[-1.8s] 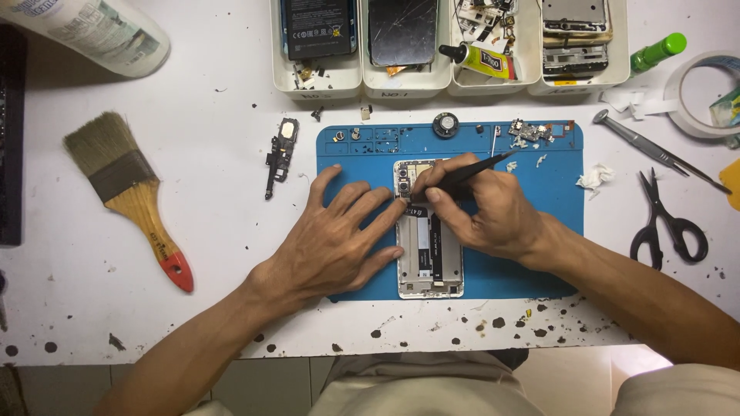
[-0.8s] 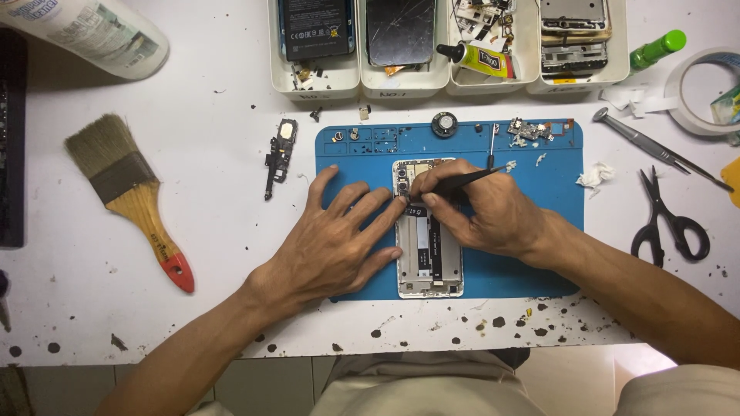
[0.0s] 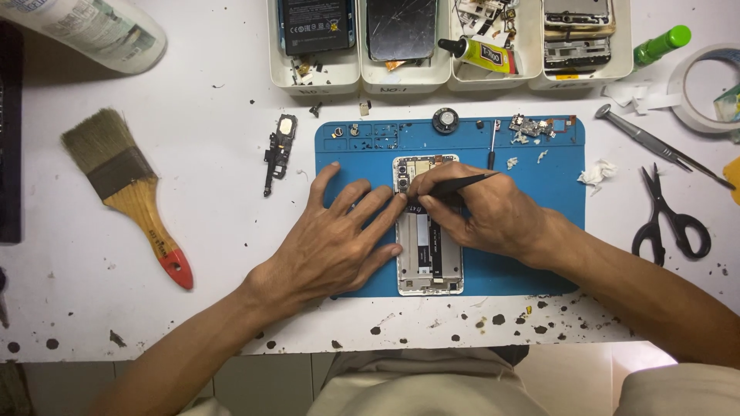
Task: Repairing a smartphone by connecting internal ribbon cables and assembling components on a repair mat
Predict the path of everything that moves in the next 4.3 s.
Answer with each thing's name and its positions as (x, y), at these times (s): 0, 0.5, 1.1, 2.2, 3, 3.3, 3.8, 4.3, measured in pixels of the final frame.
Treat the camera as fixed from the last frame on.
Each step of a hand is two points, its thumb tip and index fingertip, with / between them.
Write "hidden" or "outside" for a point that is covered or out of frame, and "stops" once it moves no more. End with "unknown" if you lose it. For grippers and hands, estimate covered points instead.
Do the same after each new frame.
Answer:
opened white smartphone: (429, 225) (429, 227) (428, 225) (428, 235) (430, 235) (430, 232) (433, 233) (441, 244)
black tweezers: (451, 186) (451, 187) (451, 184) (547, 237) hidden hidden hidden hidden
left hand: (403, 248)/(402, 197) (403, 250)/(398, 200) (404, 250)/(394, 207) (399, 247)/(407, 203) (402, 241)/(405, 207) (387, 197)/(394, 153) (399, 201)/(400, 159) (419, 218)/(406, 150)
right hand: (423, 200)/(418, 185) (421, 201)/(418, 187) (422, 199)/(416, 185) (551, 273)/(554, 228) (452, 219)/(451, 163) (446, 205)/(446, 146) (461, 207)/(454, 153) (473, 224)/(459, 138)

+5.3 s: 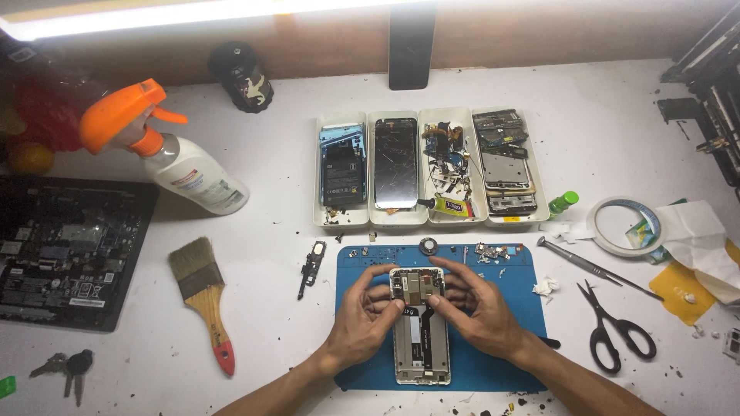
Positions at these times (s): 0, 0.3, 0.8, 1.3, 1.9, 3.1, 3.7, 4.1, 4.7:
opened white smartphone: (421, 325) (422, 323) (420, 321) (421, 322) (427, 334) stops
black tweezers: (548, 342) (527, 334) (497, 324) (507, 319) (535, 337) stops
left hand: (403, 302)/(400, 269) (406, 306)/(400, 271) (399, 301)/(401, 267) (406, 303)/(401, 269) (408, 314)/(411, 277) stops
right hand: (433, 304)/(430, 258) (464, 316)/(460, 260) (500, 338)/(485, 318) (481, 323)/(476, 287) (447, 286)/(431, 273) (442, 291)/(434, 282) (446, 294)/(444, 287) (446, 293)/(447, 285) (442, 286)/(427, 280)

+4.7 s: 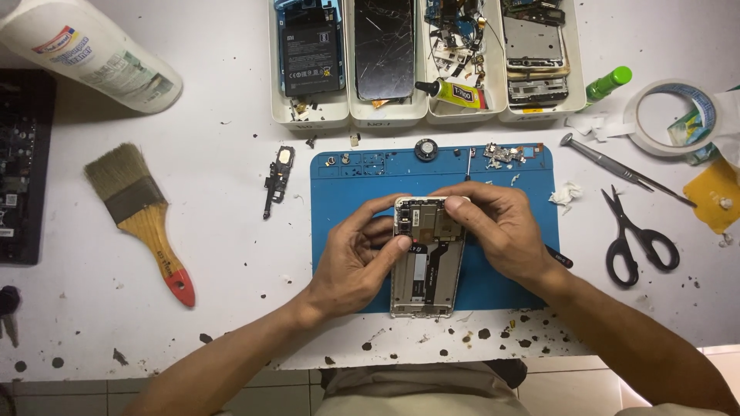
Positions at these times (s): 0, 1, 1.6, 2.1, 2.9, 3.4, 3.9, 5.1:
opened white smartphone: (427, 257) (424, 255) (425, 255) (425, 254) (420, 246) (414, 245) stops
left hand: (404, 239)/(410, 193) (400, 238)/(406, 193) (404, 240)/(407, 194) (397, 235)/(407, 191) (391, 229)/(399, 174) (386, 225)/(390, 185) stops
right hand: (447, 197)/(427, 191) (444, 198)/(423, 192) (440, 196)/(427, 191) (440, 200)/(426, 193) (444, 219)/(429, 192) (446, 235)/(435, 204) (436, 232)/(424, 197) (438, 233)/(425, 197)

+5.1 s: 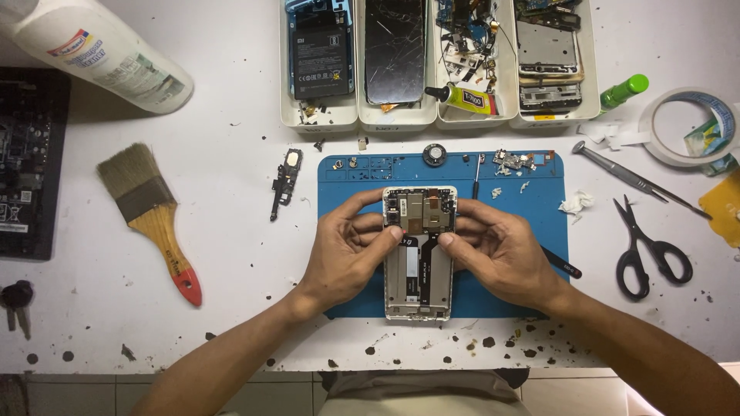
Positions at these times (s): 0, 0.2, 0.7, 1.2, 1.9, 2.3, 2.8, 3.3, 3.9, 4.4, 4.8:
left hand: (391, 232)/(395, 196) (391, 232)/(397, 193) (383, 235)/(396, 192) (387, 234)/(394, 196) (387, 229)/(394, 192) (368, 198)/(384, 189) (366, 202)/(388, 179) (388, 234)/(393, 184) (391, 233)/(393, 183) (383, 221)/(389, 183) (372, 195)/(377, 205)
right hand: (444, 241)/(432, 204) (444, 240)/(432, 204) (449, 240)/(437, 205) (447, 241)/(438, 206) (448, 238)/(438, 204) (457, 238)/(448, 208) stops

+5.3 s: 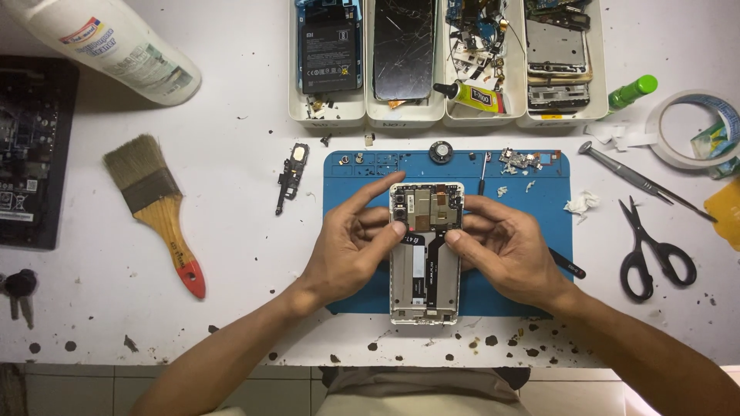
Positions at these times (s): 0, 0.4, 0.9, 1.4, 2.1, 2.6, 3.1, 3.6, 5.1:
left hand: (398, 228)/(404, 175) (399, 230)/(405, 182) (401, 230)/(406, 182) (395, 232)/(403, 185) (397, 233)/(407, 181) (381, 191)/(378, 202) (391, 233)/(403, 182) (388, 238)/(401, 191) (393, 230)/(408, 181)

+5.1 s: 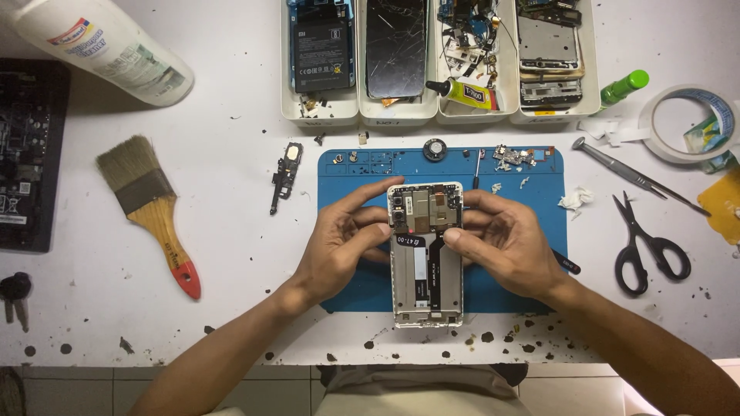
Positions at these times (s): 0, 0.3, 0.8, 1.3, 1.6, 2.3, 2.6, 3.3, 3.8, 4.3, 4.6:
opened white smartphone: (427, 254) (423, 255) (418, 261) (421, 269) (424, 268) (412, 255) (414, 257) (416, 272) (428, 270) (412, 244) (407, 242)
left hand: (387, 228)/(401, 178) (387, 233)/(397, 182) (387, 240)/(398, 193) (409, 226)/(416, 215) (403, 223)/(408, 215) (389, 212)/(397, 187) (390, 214)/(397, 191) (364, 239)/(433, 202) (397, 306)/(372, 229) (429, 311)/(367, 274) (425, 316)/(368, 274)
right hand: (448, 237)/(441, 206) (451, 241)/(440, 208) (443, 246)/(428, 209) (447, 225)/(434, 219) (450, 232)/(432, 217) (434, 290)/(434, 223) (427, 292)/(439, 221) (401, 329)/(461, 251) (487, 271)/(426, 207) (452, 224)/(367, 221) (435, 230)/(366, 225)

